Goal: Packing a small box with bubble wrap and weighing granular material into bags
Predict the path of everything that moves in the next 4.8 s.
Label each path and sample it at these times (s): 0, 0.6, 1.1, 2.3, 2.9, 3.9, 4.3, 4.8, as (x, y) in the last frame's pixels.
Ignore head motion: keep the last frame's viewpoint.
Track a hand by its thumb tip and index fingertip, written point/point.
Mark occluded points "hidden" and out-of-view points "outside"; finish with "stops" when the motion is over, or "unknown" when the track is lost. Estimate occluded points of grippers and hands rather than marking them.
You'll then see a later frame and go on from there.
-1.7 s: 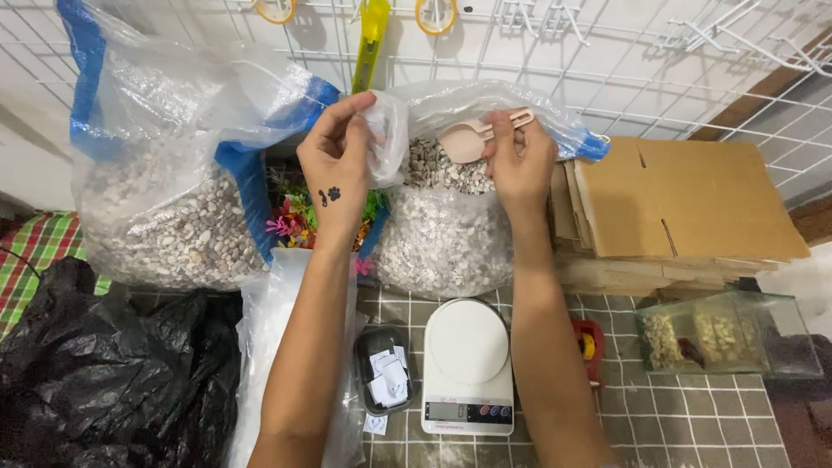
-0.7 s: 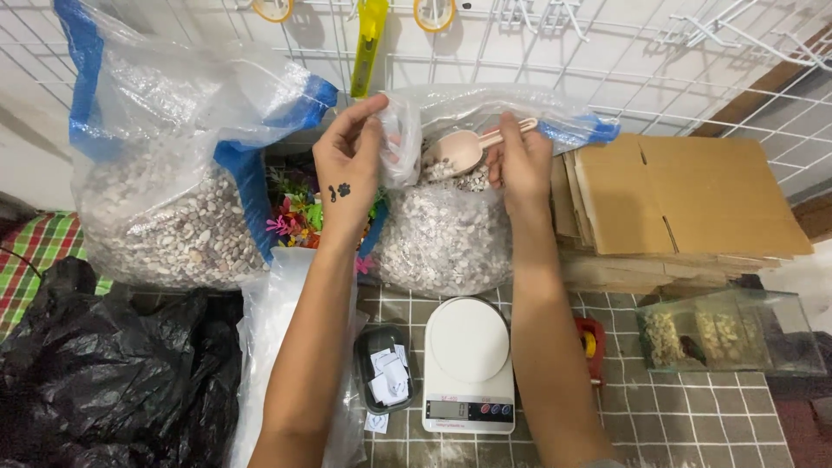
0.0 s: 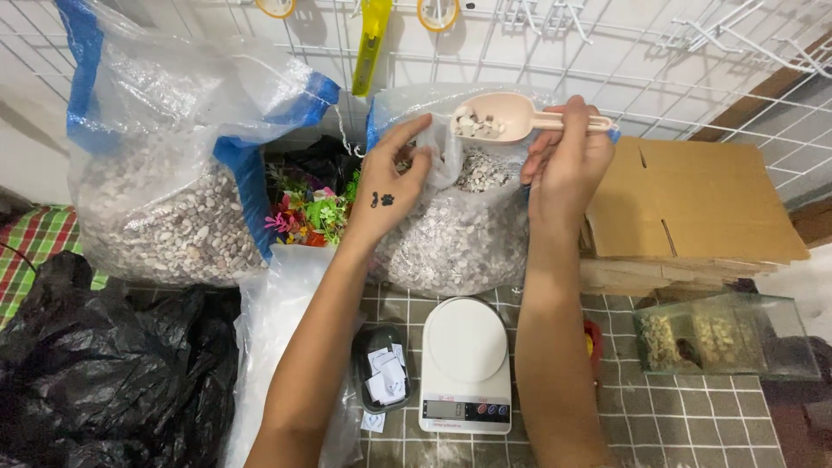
pale pink plastic scoop: (512, 120) (511, 127) (506, 137) (469, 165) (496, 130) (489, 127) (465, 137) (496, 148)
small clear plastic bag: (439, 153) (427, 151) (420, 139) (416, 136) (420, 147) (435, 158) stops
left hand: (425, 150)/(431, 114) (410, 141)/(415, 111) (432, 149)/(417, 114) (421, 139)/(413, 149) (409, 160)/(415, 129) (414, 147)/(425, 117) (413, 144)/(423, 118) (459, 172)/(431, 142)
right hand: (575, 102)/(543, 114) (529, 111)/(519, 125) (511, 115)/(520, 137) (502, 124)/(489, 158) (551, 109)/(527, 123) (547, 103)/(519, 119) (497, 116)/(486, 129) (521, 108)/(514, 142)

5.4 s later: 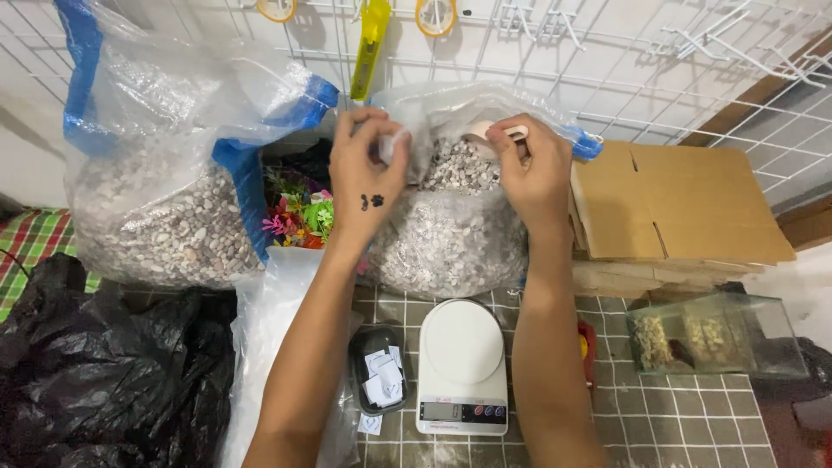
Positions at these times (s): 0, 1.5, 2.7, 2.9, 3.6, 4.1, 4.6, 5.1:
pale pink plastic scoop: (485, 133) (469, 169) (484, 126) (477, 130) (488, 143) (463, 156) (461, 167) (486, 143)
small clear plastic bag: (407, 146) (421, 151) (426, 154) (425, 155) (418, 148) (398, 146) (400, 146) (406, 150)
left hand: (405, 138)/(401, 138) (412, 130)/(418, 137) (417, 153)/(422, 120) (413, 154)/(419, 120) (404, 134)/(407, 115) (369, 128)/(375, 110) (372, 128)/(378, 110) (374, 132)/(392, 118)
right hand: (487, 129)/(490, 138) (498, 124)/(480, 150) (546, 105)/(513, 120) (522, 111)/(502, 127) (527, 113)/(514, 128) (501, 117)/(482, 142) (497, 122)/(473, 150) (541, 115)/(512, 142)

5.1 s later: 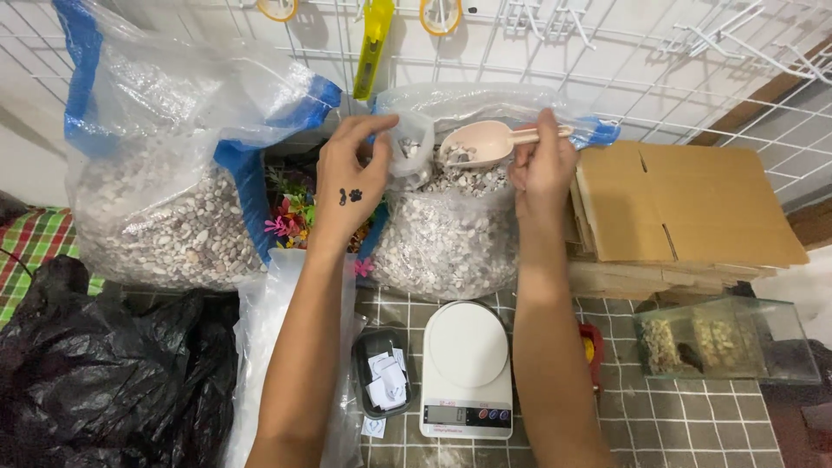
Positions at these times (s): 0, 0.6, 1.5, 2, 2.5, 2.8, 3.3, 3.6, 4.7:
pale pink plastic scoop: (491, 142) (475, 135) (490, 161) (503, 148) (508, 156) (506, 161) (472, 165) (463, 161) (451, 143)
small clear plastic bag: (410, 151) (430, 160) (405, 147) (405, 150) (405, 150) (405, 151) (405, 150) (397, 146) (420, 158)
left hand: (377, 133)/(395, 118) (404, 144)/(419, 126) (368, 126)/(383, 115) (369, 126)/(384, 115) (371, 126)/(384, 114) (372, 127)/(383, 116) (370, 126)/(382, 116) (364, 125)/(376, 115) (392, 137)/(410, 120)
right hand: (548, 114)/(518, 141) (521, 113)/(497, 131) (512, 117)/(507, 147) (529, 109)/(523, 139) (536, 111)/(529, 143) (539, 108)/(523, 141) (513, 122)/(488, 150) (504, 123)/(479, 149) (471, 137)/(466, 138)

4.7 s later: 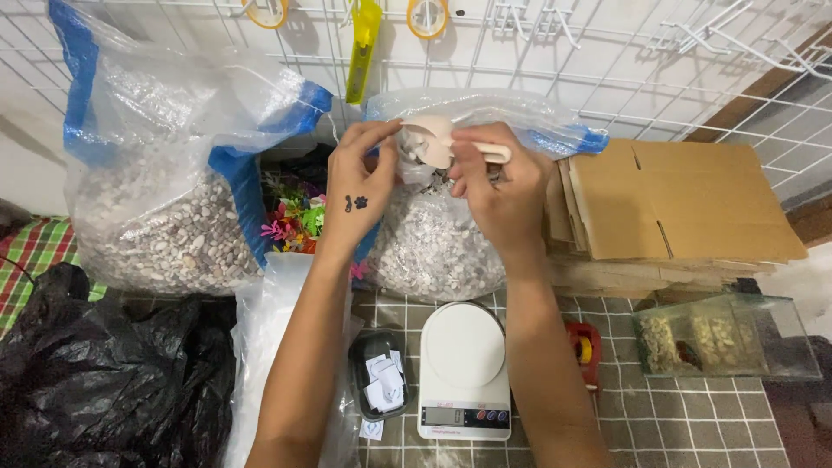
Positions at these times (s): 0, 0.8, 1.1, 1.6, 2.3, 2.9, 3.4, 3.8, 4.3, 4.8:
pale pink plastic scoop: (441, 143) (468, 164) (459, 162) (484, 145) (450, 135) (478, 172) (460, 158) (459, 166) (480, 146) (457, 136)
small clear plastic bag: (412, 159) (397, 149) (397, 153) (396, 154) (407, 155) (400, 156) (399, 154) (397, 150) (395, 150) (416, 158)
left hand: (384, 139)/(402, 121) (362, 129)/(376, 116) (364, 130)/(377, 117) (363, 130)/(376, 117) (375, 140)/(391, 119) (372, 131)/(384, 118) (367, 131)/(378, 119) (364, 128)/(375, 113) (365, 130)/(374, 116) (386, 141)/(403, 121)
right hand: (460, 136)/(455, 138) (502, 121)/(483, 163) (496, 128)/(474, 157) (537, 113)/(507, 134) (483, 138)/(466, 133) (506, 123)/(509, 156) (491, 128)/(477, 155) (491, 126)/(475, 156) (529, 114)/(507, 140) (503, 117)/(481, 132)

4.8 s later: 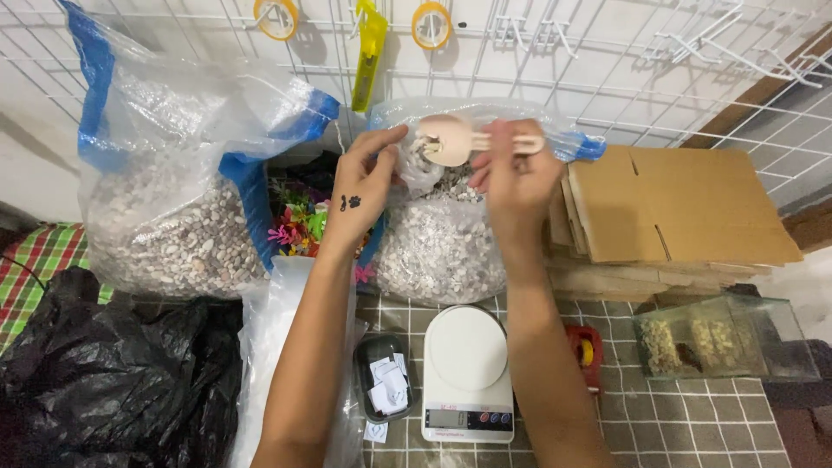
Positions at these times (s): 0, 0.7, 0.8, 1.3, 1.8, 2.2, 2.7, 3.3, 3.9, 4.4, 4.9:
pale pink plastic scoop: (459, 140) (476, 176) (470, 174) (465, 169) (494, 143) (468, 138) (487, 151) (463, 173) (477, 154) (460, 140) (477, 159)
left hand: (390, 146)/(406, 127) (381, 140)/(392, 123) (382, 139)/(392, 123) (382, 141)/(393, 125) (382, 141)/(392, 125) (391, 146)/(403, 126) (378, 147)/(394, 129) (378, 147)/(395, 130) (370, 145)/(384, 127) (378, 140)/(397, 125) (398, 142)/(400, 125)
right hand: (503, 122)/(482, 136) (502, 128)/(498, 159) (500, 130)/(490, 162) (499, 138)/(480, 163) (548, 118)/(518, 141) (520, 118)/(493, 136) (523, 125)/(513, 142) (489, 138)/(477, 169) (523, 123)/(501, 146) (506, 120)/(488, 136) (485, 141)/(486, 149)

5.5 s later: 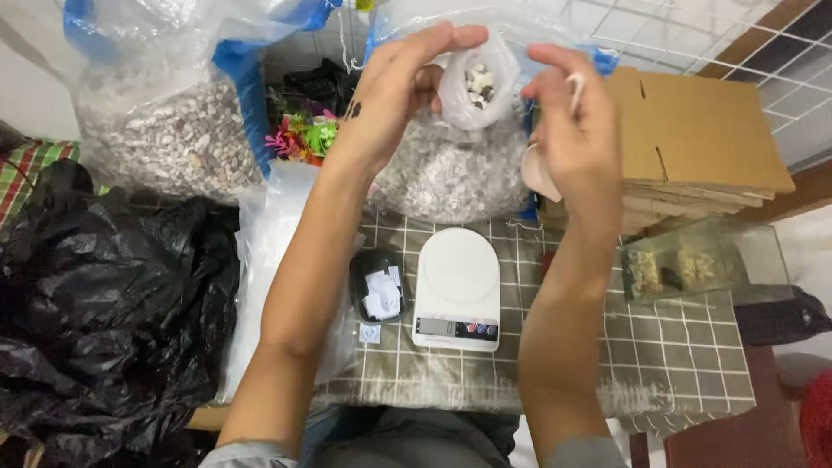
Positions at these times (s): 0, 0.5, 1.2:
pale pink plastic scoop: (543, 161) (532, 208) (540, 303)
small clear plastic bag: (477, 86) (480, 175) (469, 279)
left hand: (446, 31)/(488, 38) (505, 129)/(467, 140) (465, 252)/(474, 249)
right hand: (549, 73)/(527, 59) (510, 146)/(518, 162) (498, 254)/(502, 250)

